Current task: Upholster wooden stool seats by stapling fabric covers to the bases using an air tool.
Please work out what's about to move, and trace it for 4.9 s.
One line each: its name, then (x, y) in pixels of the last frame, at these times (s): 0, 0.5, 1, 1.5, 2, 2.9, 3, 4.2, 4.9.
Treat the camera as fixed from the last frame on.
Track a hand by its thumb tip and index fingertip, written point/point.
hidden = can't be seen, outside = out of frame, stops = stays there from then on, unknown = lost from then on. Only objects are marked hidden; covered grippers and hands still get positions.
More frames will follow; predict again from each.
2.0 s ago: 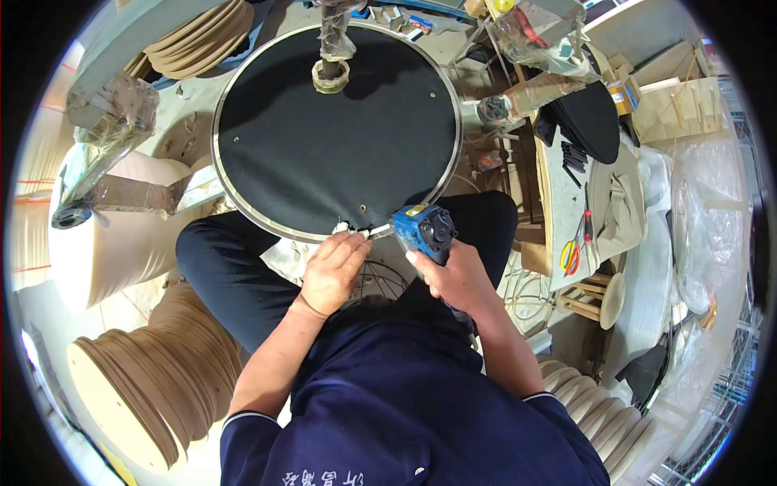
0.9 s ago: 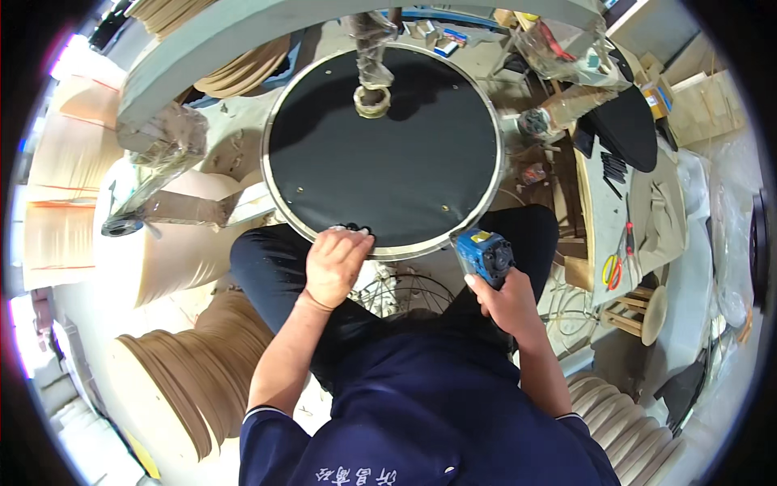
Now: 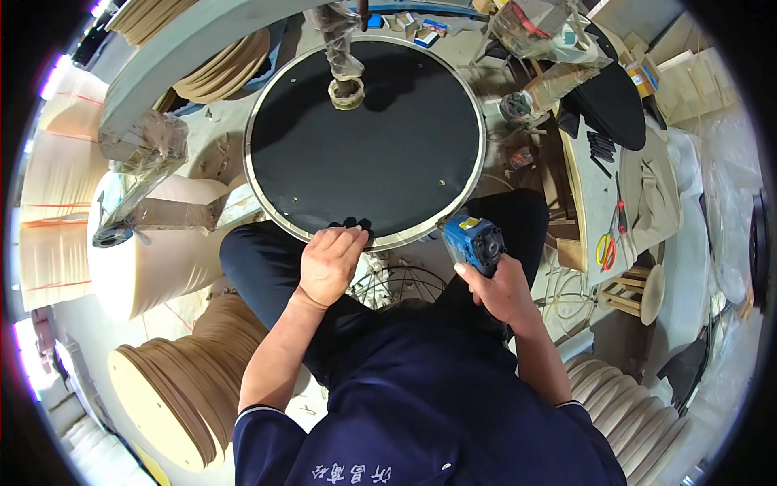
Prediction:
blue pneumatic staple gun: (475, 245) (490, 237) (494, 232) (496, 225) (496, 207) (459, 226) (453, 228) (461, 231) (453, 231)
left hand: (358, 250)/(367, 233) (380, 283)/(387, 272) (385, 240)/(393, 227) (371, 257)/(381, 236) (364, 263)/(377, 240) (384, 261)/(395, 236) (387, 261)/(398, 235) (373, 266)/(383, 246) (412, 265)/(416, 256)
right hand: (461, 267)/(471, 280) (471, 266)/(477, 275) (473, 263)/(477, 271) (476, 256)/(479, 261) (479, 233)/(485, 243) (453, 254)/(466, 266) (448, 257)/(462, 268) stops

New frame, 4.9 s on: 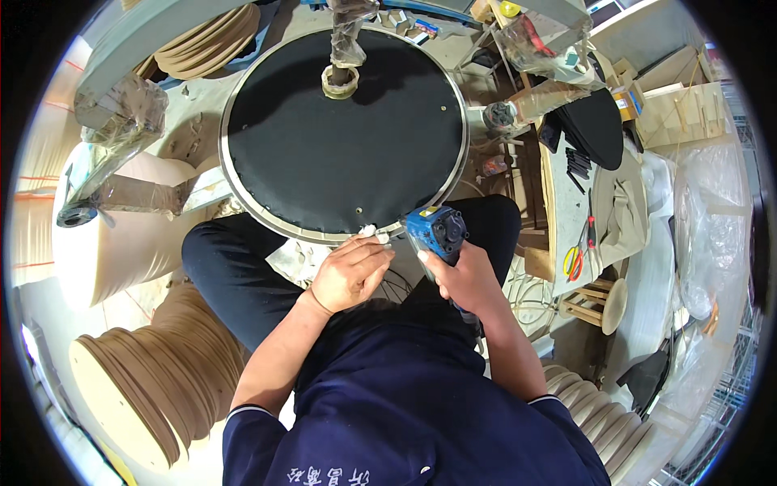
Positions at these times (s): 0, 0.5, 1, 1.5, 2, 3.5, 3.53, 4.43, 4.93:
round stool seat with black fabric backing: (344, 131) (341, 134) (358, 133) (356, 129) (353, 128) (356, 137) (356, 134) (423, 211) (422, 210)
blue pneumatic staple gun: (438, 236) (451, 242) (544, 251) (561, 221) (565, 217) (569, 226) stops
left hand: (384, 265)/(389, 256) (349, 261)/(342, 257) (367, 225)/(363, 224) (345, 214)/(357, 199) (325, 206)/(327, 188) (256, 143)/(244, 126) (251, 144)/(240, 128) (298, 156)/(303, 140) (289, 160)/(302, 170)
right hand: (423, 256)/(433, 267) (435, 260)/(440, 271) (525, 259)/(527, 264) (549, 237)/(567, 229) (551, 233)/(569, 225) (465, 81)/(470, 92) (467, 82)/(469, 93) (531, 247)/(512, 243) (531, 226)/(512, 226)

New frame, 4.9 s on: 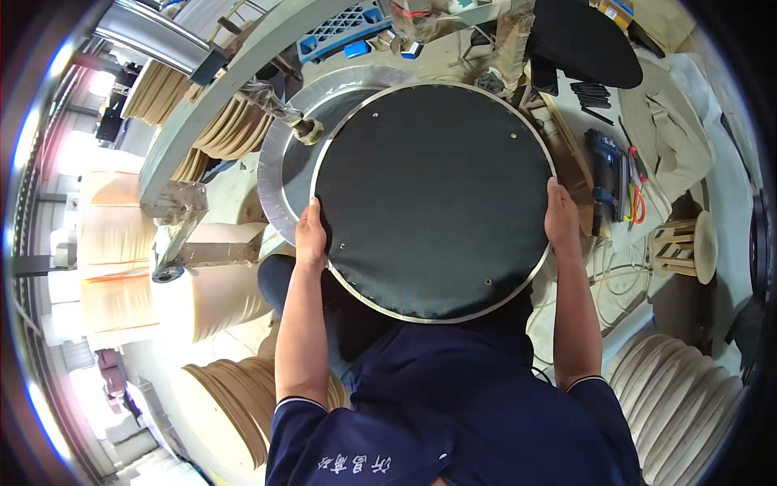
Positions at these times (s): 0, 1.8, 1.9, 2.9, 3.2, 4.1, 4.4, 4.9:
round stool seat with black fabric backing: (433, 202) (428, 201) (424, 201) (412, 204) (412, 205) (440, 198) (433, 203) (444, 215)
left hand: (311, 198)/(330, 201) (334, 229)/(320, 215) (332, 235)/(320, 220) unknown
right hand: (551, 179)/(540, 187) (522, 199)/(535, 175) (504, 205)/(518, 167) (392, 310)/(370, 277) (386, 319)/(364, 286) (556, 188)/(556, 188) (559, 193)/(552, 199) (564, 213)/(559, 221)

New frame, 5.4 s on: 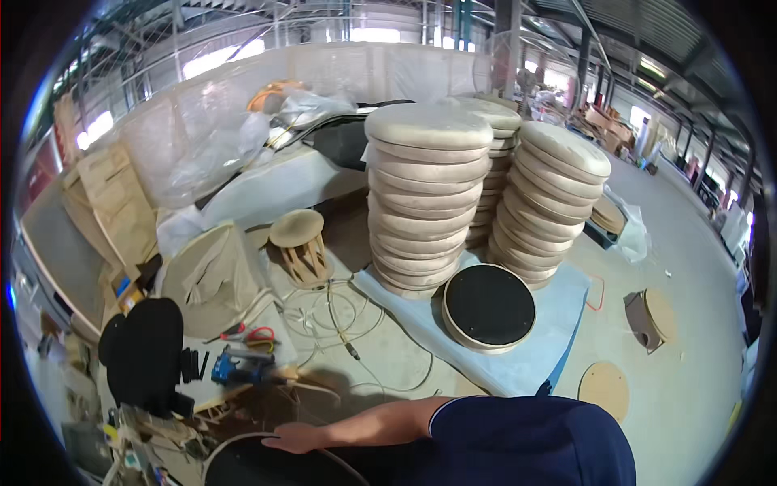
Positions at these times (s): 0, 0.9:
round stool seat with black fabric backing: (282, 471) (216, 416)
left hand: (229, 461)/(229, 442) (219, 440)/(236, 419)
right hand: (262, 442)/(285, 445) (277, 338)/(267, 347)

